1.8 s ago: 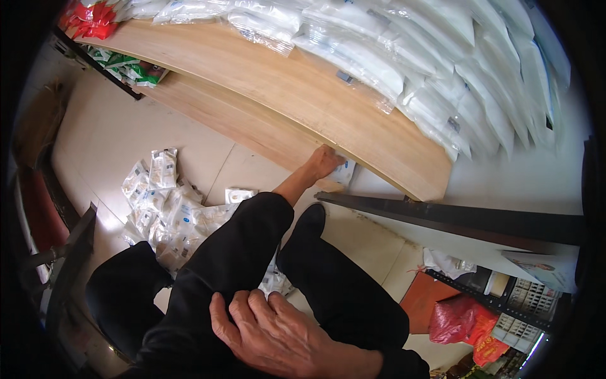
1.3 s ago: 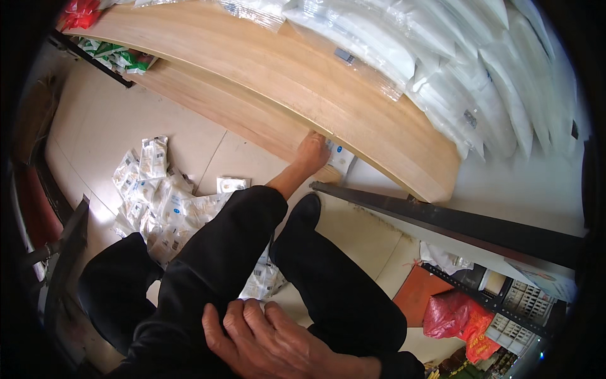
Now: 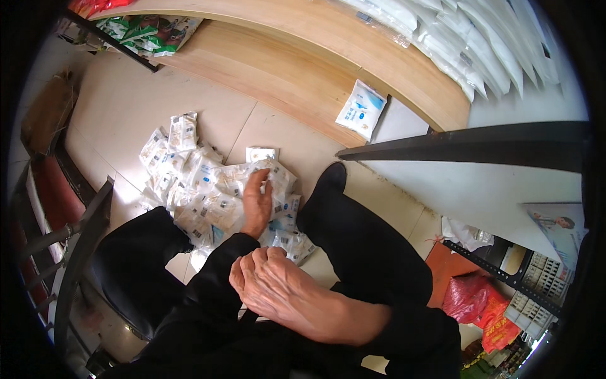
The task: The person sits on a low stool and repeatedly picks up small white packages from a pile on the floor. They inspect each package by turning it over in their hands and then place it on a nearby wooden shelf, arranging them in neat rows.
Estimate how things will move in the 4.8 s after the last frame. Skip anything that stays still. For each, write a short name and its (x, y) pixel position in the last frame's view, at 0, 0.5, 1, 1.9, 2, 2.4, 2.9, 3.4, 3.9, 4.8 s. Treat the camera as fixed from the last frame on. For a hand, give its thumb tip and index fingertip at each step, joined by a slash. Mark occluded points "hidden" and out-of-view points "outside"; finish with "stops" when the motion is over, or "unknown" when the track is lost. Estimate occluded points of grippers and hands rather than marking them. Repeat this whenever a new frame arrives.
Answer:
white and blue salt packet: hidden hidden (266, 208) (252, 215) (250, 195) (195, 182) (168, 176) (202, 192) (208, 211) (223, 227)
left hand: (269, 184)/(268, 171) (241, 184)/(237, 173) (268, 177)/(258, 160) (279, 174)/(276, 176) (247, 183)/(245, 178) (137, 170)/(134, 150) (154, 192)/(176, 168) (176, 210)/(199, 198) (179, 230)/(201, 199) (202, 250)/(221, 209)
right hand: (258, 283)/(245, 260) (234, 292)/(222, 271) (229, 289)/(218, 268) (276, 204)/(263, 184) (283, 178)/(278, 151) (185, 212)/(193, 163) (174, 170)/(191, 138) (193, 155)/(200, 156) (192, 158)/(203, 156) (189, 184)/(193, 173)

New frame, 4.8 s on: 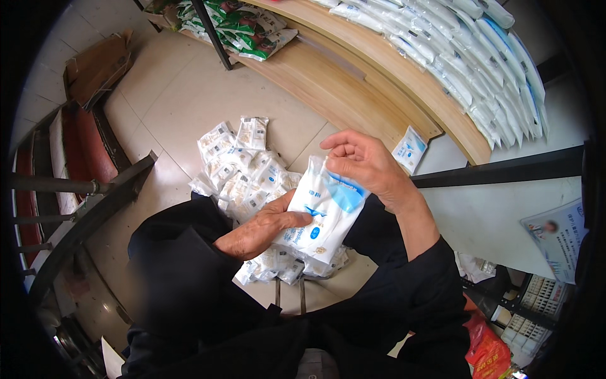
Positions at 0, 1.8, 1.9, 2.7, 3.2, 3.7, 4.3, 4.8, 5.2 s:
white and blue salt packet: (323, 209) (285, 169) (288, 169) (358, 157) (396, 146) (384, 142) (386, 140) (381, 134) (381, 134)
left hand: (313, 221)/(320, 196) (281, 167)/(288, 149) (281, 167)/(286, 148) (358, 157)/(357, 143) (398, 138)/(398, 130) (373, 143)/(377, 128) (375, 148)/(383, 142) (392, 168)/(400, 161) (395, 170)/(404, 161)
right hand: (328, 163)/(326, 158) (310, 172)/(307, 169) (309, 172)/(308, 171) (321, 221)/(322, 206) (351, 248)/(354, 230) (356, 243)/(359, 225) (359, 253)/(356, 234) (367, 254)/(366, 235) (358, 257)/(360, 242)

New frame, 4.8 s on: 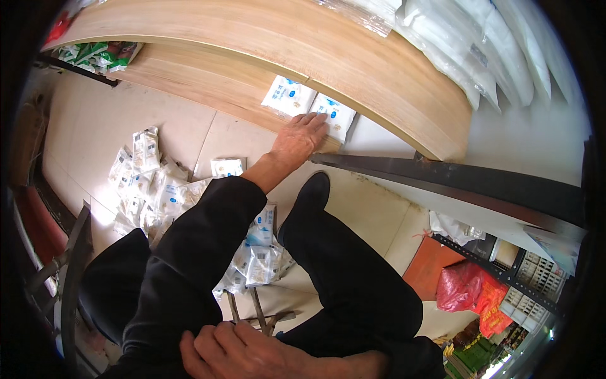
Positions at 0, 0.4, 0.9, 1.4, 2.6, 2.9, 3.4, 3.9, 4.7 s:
white and blue salt packet: hidden hidden hidden hidden (239, 208) (228, 201) (119, 252) (108, 240) (120, 247)
left hand: (314, 139)/(324, 126) (319, 140)/(330, 124) (286, 126)/(297, 105) (271, 127)/(277, 107) (235, 203)/(228, 196) (222, 209)/(217, 205) (91, 247)/(93, 219) (106, 256)/(131, 218) (110, 252)/(124, 218)
right hand: (216, 356)/(205, 337) (209, 356)/(205, 340) (228, 357)/(222, 339) (215, 354)/(215, 340) (223, 319)/(213, 302) (240, 274)/(209, 254) (132, 297)/(134, 237) (123, 262)/(119, 231) (123, 261)/(143, 247)

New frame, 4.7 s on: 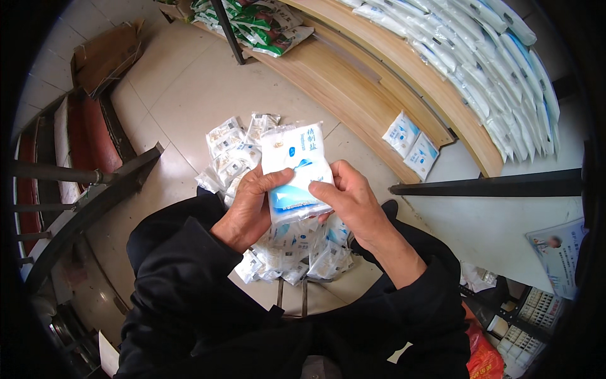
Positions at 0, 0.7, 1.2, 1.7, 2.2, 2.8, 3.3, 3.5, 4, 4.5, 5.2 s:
white and blue salt packet: (296, 172) (325, 185) (326, 186) (337, 154) (378, 122) (366, 120) (373, 119) (374, 118) (381, 112) stops
left hand: (293, 170)/(298, 157) (315, 192)/(325, 176) (318, 206)/(321, 172) (329, 167)/(330, 147) (376, 128)/(377, 117) (359, 115)/(362, 103) (360, 122)/(371, 118) (363, 124)/(373, 120) (361, 128)/(374, 121) (313, 209)/(327, 194) (260, 177)/(267, 164)
right hand: (313, 179)/(317, 182) (352, 145)/(340, 144) (360, 145)/(350, 147) (307, 212)/(313, 196) (325, 269)/(326, 248) (333, 270)/(332, 253) (330, 273)/(330, 255) (330, 273)/(329, 254) (324, 276)/(321, 257) (329, 247)/(321, 236) (316, 210)/(327, 195)

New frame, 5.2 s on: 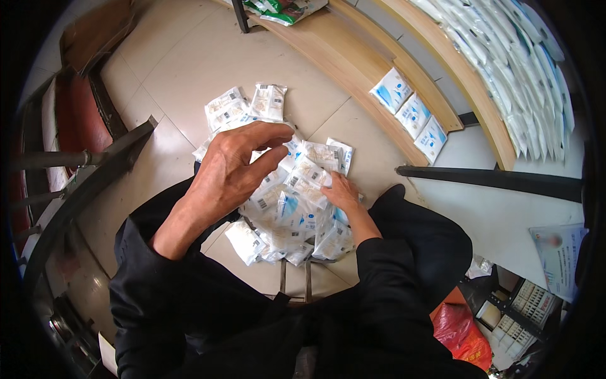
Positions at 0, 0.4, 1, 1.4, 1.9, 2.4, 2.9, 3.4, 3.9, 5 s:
white and blue salt packet: (309, 177) (309, 181) (318, 158) (314, 145) (350, 155) (351, 165) (339, 168) (321, 144) (317, 146) (369, 76)
left hand: (283, 151)/(290, 137) (289, 150)/(294, 137) (296, 139)/(297, 143) (301, 135)/(313, 118) (349, 153)/(344, 136) (344, 154)/(344, 143) (324, 144)/(329, 138) (308, 121)/(316, 119) (301, 117)/(315, 121) (265, 130)/(276, 113)
right hand: (322, 188)/(332, 172) (319, 190)/(327, 187) (330, 165)/(330, 149) (368, 134)/(365, 122) (373, 126)/(360, 120) (384, 123)/(370, 117) (372, 121)/(355, 121) (337, 143)/(326, 131) (331, 145)/(319, 126) (375, 77)/(379, 76)

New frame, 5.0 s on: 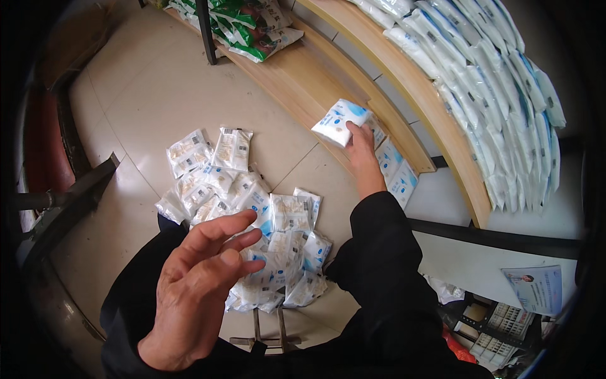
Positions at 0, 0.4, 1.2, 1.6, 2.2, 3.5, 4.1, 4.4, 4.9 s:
white and blue salt packet: (376, 132) (376, 132) (376, 132) (376, 132) (367, 130) (343, 147) stops
white and blue salt packet: (341, 122) (339, 115) (340, 105) (341, 107) (339, 113) stops
white and blue salt packet: (290, 212) (290, 212) (290, 212) (290, 212) (290, 212) (290, 212) (287, 211) (291, 218) (302, 208)
left hand: (235, 255)/(244, 218) (242, 256)/(247, 227) (248, 255)/(246, 231) (244, 249)/(259, 228) (247, 252)/(261, 232) (202, 236)/(218, 217) (209, 227)/(223, 213) (213, 225)/(226, 211) (255, 227)/(259, 209)
right hand: (347, 123)/(350, 119) (332, 139)/(336, 123) (336, 124)/(333, 115) (337, 129)/(337, 120) (351, 147)/(349, 137) (298, 224)/(293, 206) (293, 210)/(291, 191) (300, 218)/(298, 206) (306, 203)/(308, 191)

